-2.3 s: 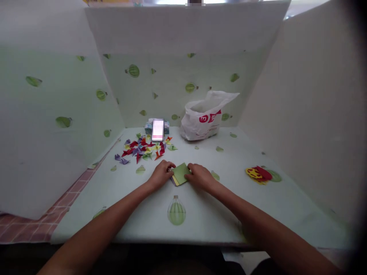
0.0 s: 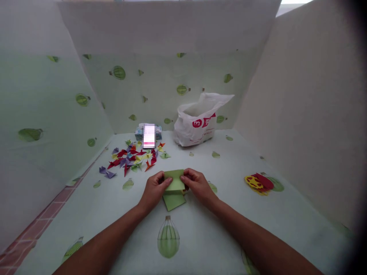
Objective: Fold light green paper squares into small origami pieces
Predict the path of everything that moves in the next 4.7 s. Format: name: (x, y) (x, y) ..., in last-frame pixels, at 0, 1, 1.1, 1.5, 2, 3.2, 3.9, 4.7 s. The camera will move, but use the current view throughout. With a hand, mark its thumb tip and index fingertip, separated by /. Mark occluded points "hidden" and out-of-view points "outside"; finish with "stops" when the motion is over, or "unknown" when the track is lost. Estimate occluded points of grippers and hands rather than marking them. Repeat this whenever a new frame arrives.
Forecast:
light green paper square: (174, 180) (183, 179) (190, 180) (208, 176) (203, 180) (204, 185) (200, 179) (202, 183)
left hand: (174, 179)/(171, 182) (179, 178)/(175, 182) (187, 179)/(183, 181) (202, 175)/(196, 174) (194, 178)/(194, 177) (199, 178)/(196, 178) (198, 176)/(188, 171) (199, 181)/(196, 184)
right hand: (179, 178)/(182, 180) (189, 175)/(190, 175) (195, 176)/(196, 177) (211, 176)/(209, 174) (210, 179)/(206, 178) (203, 177)/(210, 189) (202, 178)/(205, 190) (204, 178)/(206, 187)

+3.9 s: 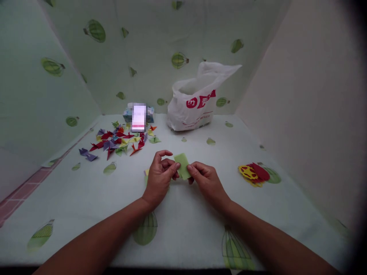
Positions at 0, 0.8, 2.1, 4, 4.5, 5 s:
light green paper square: (182, 166) (185, 170) (184, 172) (190, 171) (191, 172) (185, 173)
left hand: (181, 163)/(172, 157) (183, 168)/(179, 171) (183, 173)/(181, 176) (189, 179)/(185, 175) (188, 179)/(184, 176) (183, 172)/(183, 171)

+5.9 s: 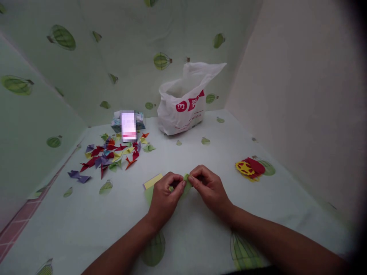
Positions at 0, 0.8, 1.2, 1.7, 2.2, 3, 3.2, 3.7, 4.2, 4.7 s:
light green paper square: (186, 184) (188, 183) (186, 180) (185, 185) (186, 185) (185, 182) (181, 183) (182, 183) (182, 179) (179, 179)
left hand: (185, 181)/(185, 184) (185, 182)/(183, 186) (182, 177)/(180, 182) (185, 180)/(182, 185) (185, 180)/(181, 188) (185, 180)/(181, 184) (182, 178)/(176, 185) (180, 175)/(176, 180) (176, 172)/(173, 180) (177, 171)/(176, 180)
right hand: (189, 177)/(193, 182) (190, 175)/(195, 181) (191, 173)/(196, 180) (188, 176)/(193, 181) (185, 178)/(193, 185) (183, 182)/(192, 191) (184, 183)/(192, 189) (186, 177)/(189, 187) (188, 173)/(192, 186) (186, 182)/(187, 185)

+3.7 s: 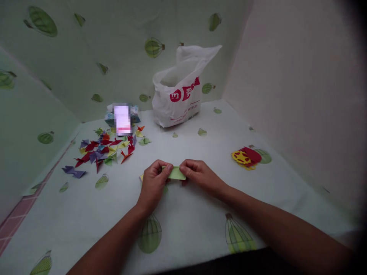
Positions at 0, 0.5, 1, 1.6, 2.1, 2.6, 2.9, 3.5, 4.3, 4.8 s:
light green paper square: (176, 173) (176, 169) (173, 169) (174, 172) (178, 175) (178, 177) (179, 177) (178, 179) (179, 181) (177, 177)
left hand: (174, 165)/(171, 171) (170, 162)/(168, 171) (171, 161)/(170, 171) (174, 163)/(175, 171) (178, 167)/(178, 175) (180, 168)/(180, 175) (180, 168)/(180, 176) (180, 169)/(180, 175) (181, 170)/(177, 178) (176, 166)/(174, 176)

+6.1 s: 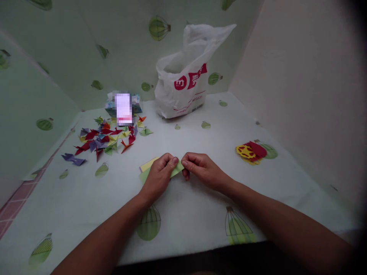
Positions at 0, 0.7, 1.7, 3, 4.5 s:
light green paper square: (177, 169) (178, 170) (179, 171) (177, 171) (179, 158)
left hand: (178, 157)/(173, 169) (180, 159)/(179, 158) (183, 161)/(181, 160) (178, 159)/(177, 164) (177, 155)/(177, 154)
right hand: (180, 163)/(186, 171) (181, 163)/(187, 171) (184, 163)/(186, 169) (182, 163)/(186, 172) (186, 156)/(191, 162)

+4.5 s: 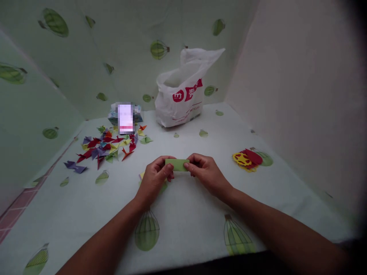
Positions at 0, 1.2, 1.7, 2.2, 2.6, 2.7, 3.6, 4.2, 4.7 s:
light green paper square: (177, 165) (177, 167) (177, 166) (176, 168) (179, 174) (178, 174) (179, 170) (176, 166) (179, 172)
left hand: (175, 162)/(176, 162) (177, 165)/(174, 173) (180, 167)/(173, 174) (180, 167)/(174, 169) (180, 167)/(177, 175) (179, 167)/(177, 175) (178, 167)/(174, 172) (166, 158)/(166, 157) (178, 167)/(174, 171)
right hand: (184, 164)/(189, 169) (183, 165)/(190, 171) (183, 165)/(191, 172) (183, 166)/(192, 173) (182, 165)/(190, 178) (180, 167)/(190, 180) (183, 167)/(192, 178) (185, 163)/(194, 175) (178, 169)/(184, 172)

